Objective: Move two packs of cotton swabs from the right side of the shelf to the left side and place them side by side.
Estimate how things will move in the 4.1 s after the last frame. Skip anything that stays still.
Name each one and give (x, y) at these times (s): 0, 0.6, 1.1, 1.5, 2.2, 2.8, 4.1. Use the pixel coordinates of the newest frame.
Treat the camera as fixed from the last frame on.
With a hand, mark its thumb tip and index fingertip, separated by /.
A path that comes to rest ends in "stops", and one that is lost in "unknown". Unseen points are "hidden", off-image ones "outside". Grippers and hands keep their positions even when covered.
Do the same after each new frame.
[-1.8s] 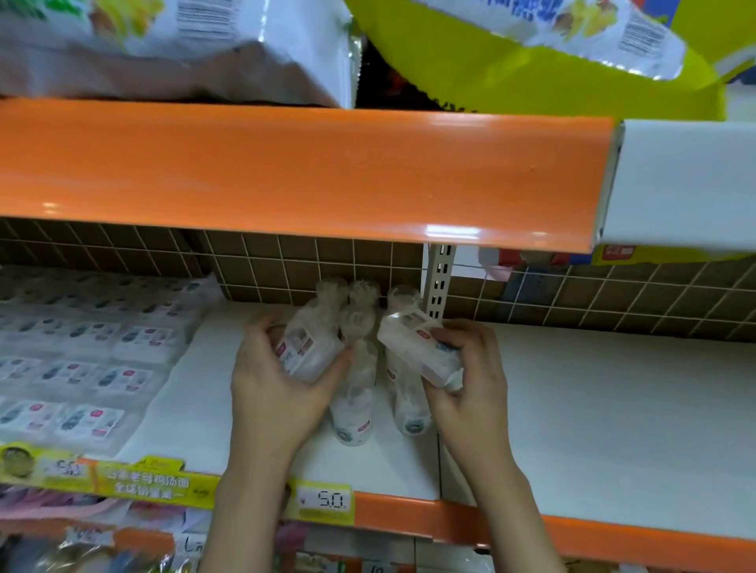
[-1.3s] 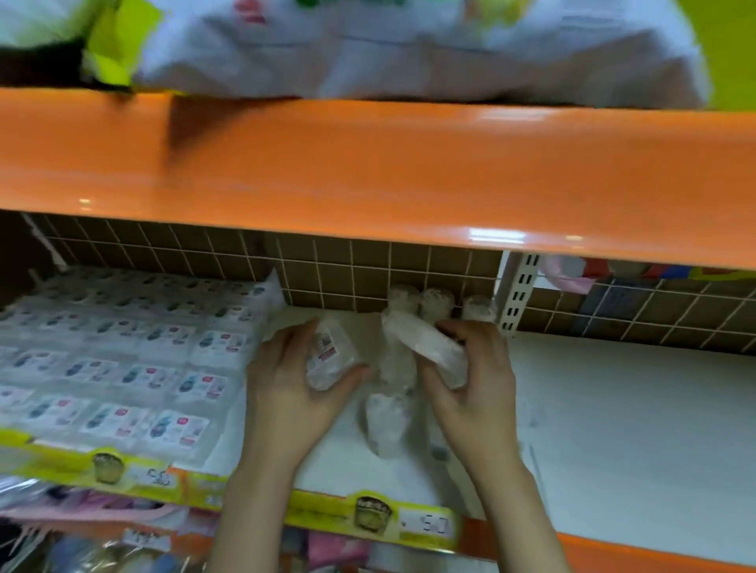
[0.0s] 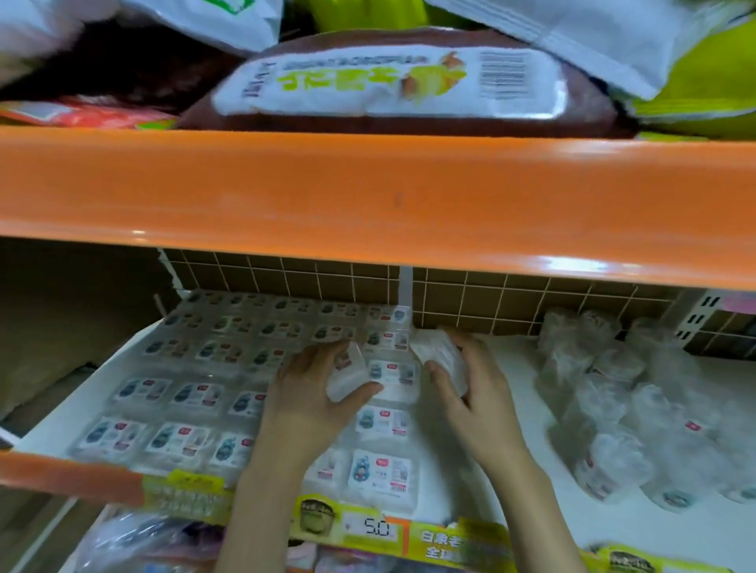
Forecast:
clear plastic cotton swab box: (347, 371) (177, 366) (170, 389) (154, 385) stops
clear plastic cotton swab box: (439, 358) (154, 341) (124, 377) (127, 388) (106, 385) (117, 385) (228, 416)
left hand: (383, 384)/(351, 345) (171, 376)/(180, 343) (156, 407)/(182, 368) (137, 371)/(151, 346) (116, 369)/(116, 386) (123, 366)/(131, 377) (523, 469)/(503, 454)
right hand: (432, 363)/(437, 328) (229, 350)/(266, 315) (206, 383)/(231, 349) (204, 400)/(228, 362) (172, 404)/(191, 368) (183, 409)/(210, 376) (597, 490)/(583, 453)

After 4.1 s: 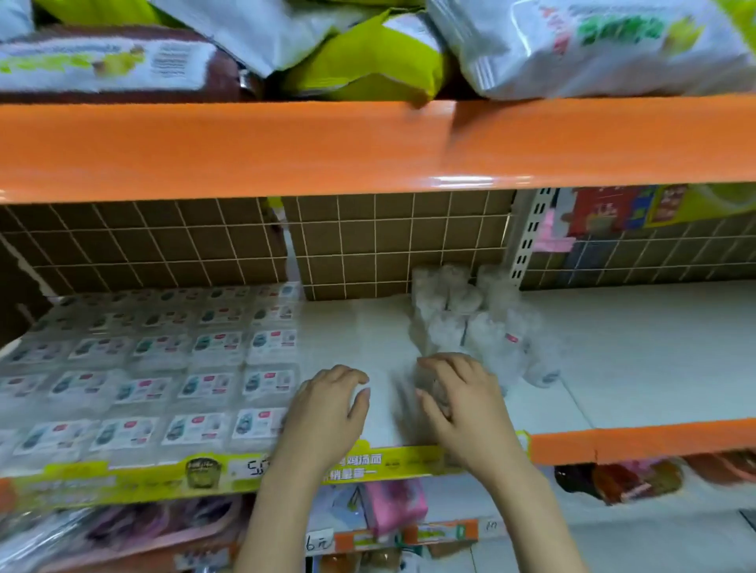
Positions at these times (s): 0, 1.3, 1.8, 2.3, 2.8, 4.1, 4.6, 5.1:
left hand: (367, 386)/(365, 384) (664, 359)/(617, 356) (671, 368)/(625, 367) outside outside outside outside outside
right hand: (422, 390)/(420, 368) (721, 374)/(688, 344) outside/(708, 354) outside outside outside outside outside

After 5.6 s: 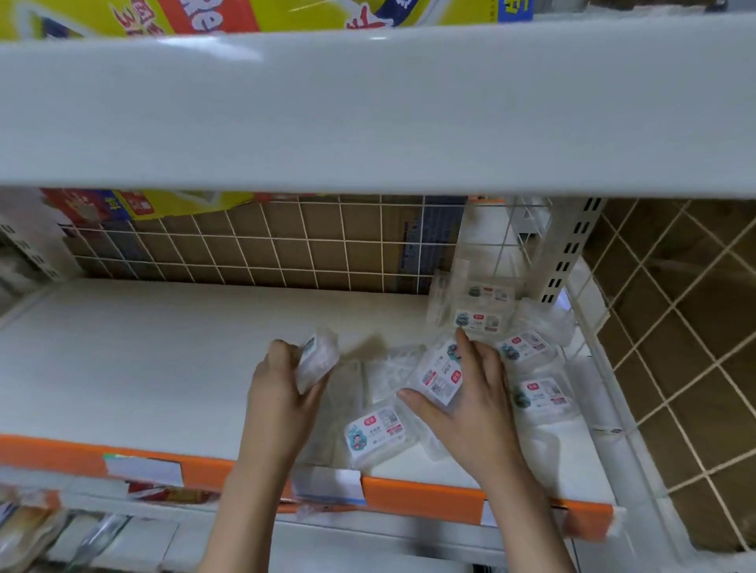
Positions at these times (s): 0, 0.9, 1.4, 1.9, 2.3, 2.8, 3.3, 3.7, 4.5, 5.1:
clear plastic cotton swab box: (315, 359) (115, 369) (87, 359) outside outside outside outside outside outside outside
clear plastic cotton swab box: (441, 372) (184, 364) (140, 369) (91, 367) outside outside outside outside outside outside
left hand: (328, 365)/(300, 365) (123, 394)/(106, 342) (98, 374)/(68, 338) outside outside outside outside outside outside outside
right hand: (404, 390)/(455, 329) (165, 394)/(211, 321) (120, 393)/(168, 321) (89, 401)/(113, 328) outside outside outside outside outside outside

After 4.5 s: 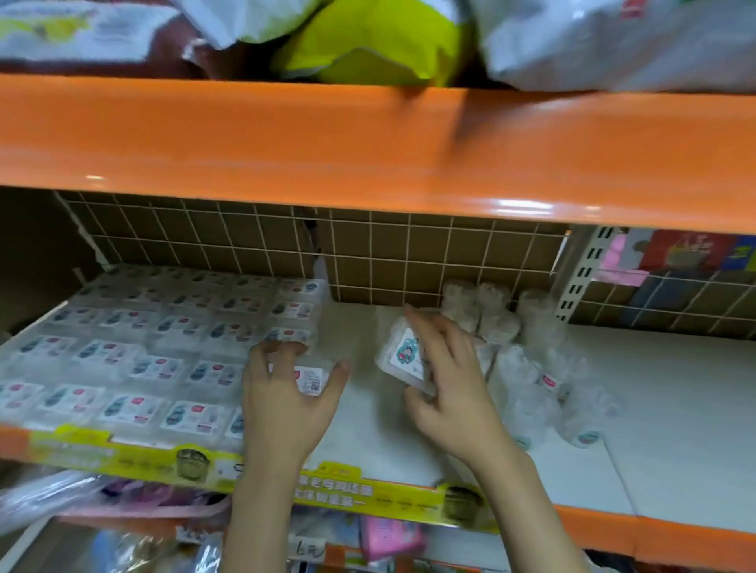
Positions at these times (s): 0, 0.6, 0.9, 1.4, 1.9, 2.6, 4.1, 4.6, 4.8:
clear plastic cotton swab box: (302, 376) (158, 345) (190, 362) (155, 362) (163, 363) (163, 363) (163, 363) (163, 363) hidden
clear plastic cotton swab box: (406, 353) (245, 356) (253, 366) (233, 378) (216, 374) (221, 368) (213, 368) stops
left hand: (343, 361)/(306, 351) (169, 335)/(153, 327) (206, 360)/(175, 341) (164, 327)/(172, 317) (166, 313)/(165, 300) (165, 312)/(164, 296) (432, 407)/(418, 393) (488, 386)/(459, 366) (576, 391)/(532, 369)
right hand: (414, 391)/(406, 306) (229, 386)/(234, 311) (229, 394)/(248, 323) (213, 414)/(223, 337) (194, 404)/(205, 340) (205, 396)/(209, 359) (531, 423)/(528, 401) (613, 431)/(603, 394) (716, 444)/(687, 402)

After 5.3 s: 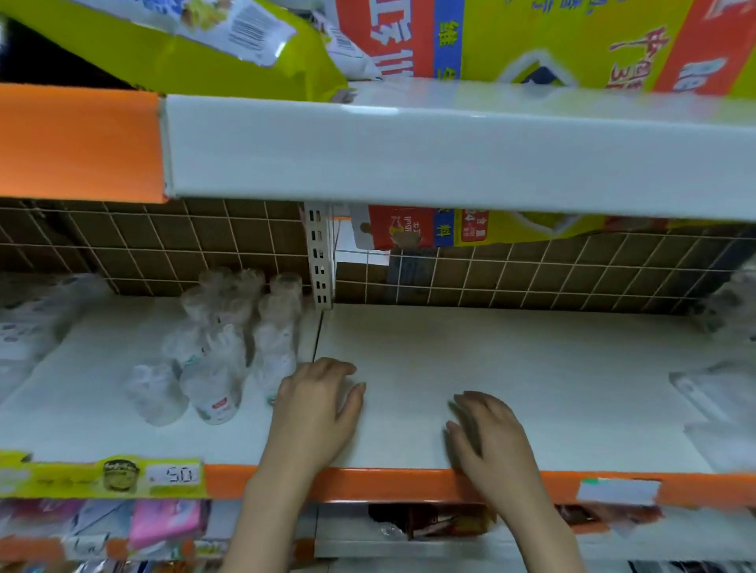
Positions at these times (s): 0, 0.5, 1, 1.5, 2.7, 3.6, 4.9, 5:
clear plastic cotton swab box: (723, 447) (723, 447) (723, 447) (723, 447) (712, 447) (692, 421) (544, 367) (539, 371)
clear plastic cotton swab box: (712, 393) (712, 393) (712, 393) (712, 393) (712, 393) (713, 396) (639, 372) (631, 372)
left hand: (360, 385)/(353, 380) (383, 384)/(373, 377) (538, 391)/(520, 385) (554, 399)/(540, 390) outside/(696, 402) outside/(724, 416) (604, 368)/(552, 364) (593, 372)/(544, 367)
right hand: (450, 420)/(450, 397) (475, 417)/(472, 392) (627, 411)/(605, 388) (648, 417)/(624, 394) outside (734, 413)/(690, 345) (637, 387)/(666, 367) (636, 394)/(664, 371)

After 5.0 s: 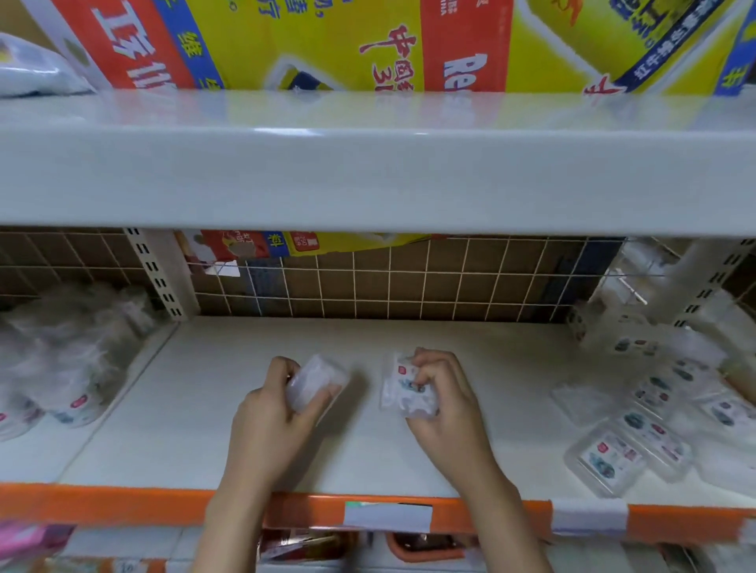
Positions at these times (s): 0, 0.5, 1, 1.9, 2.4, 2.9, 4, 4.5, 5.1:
clear plastic cotton swab box: (315, 384) (319, 388) (199, 357) (46, 365) outside outside outside outside outside
clear plastic cotton swab box: (409, 385) (404, 383) (281, 366) (135, 378) outside outside outside outside outside
left hand: (337, 386)/(297, 380) (334, 392)/(319, 379) (204, 363)/(199, 319) (14, 386)/(26, 335) outside outside outside outside outside
right hand: (411, 409)/(415, 385) (404, 396)/(404, 371) (265, 379)/(268, 347) (108, 397)/(122, 345) outside outside outside outside outside

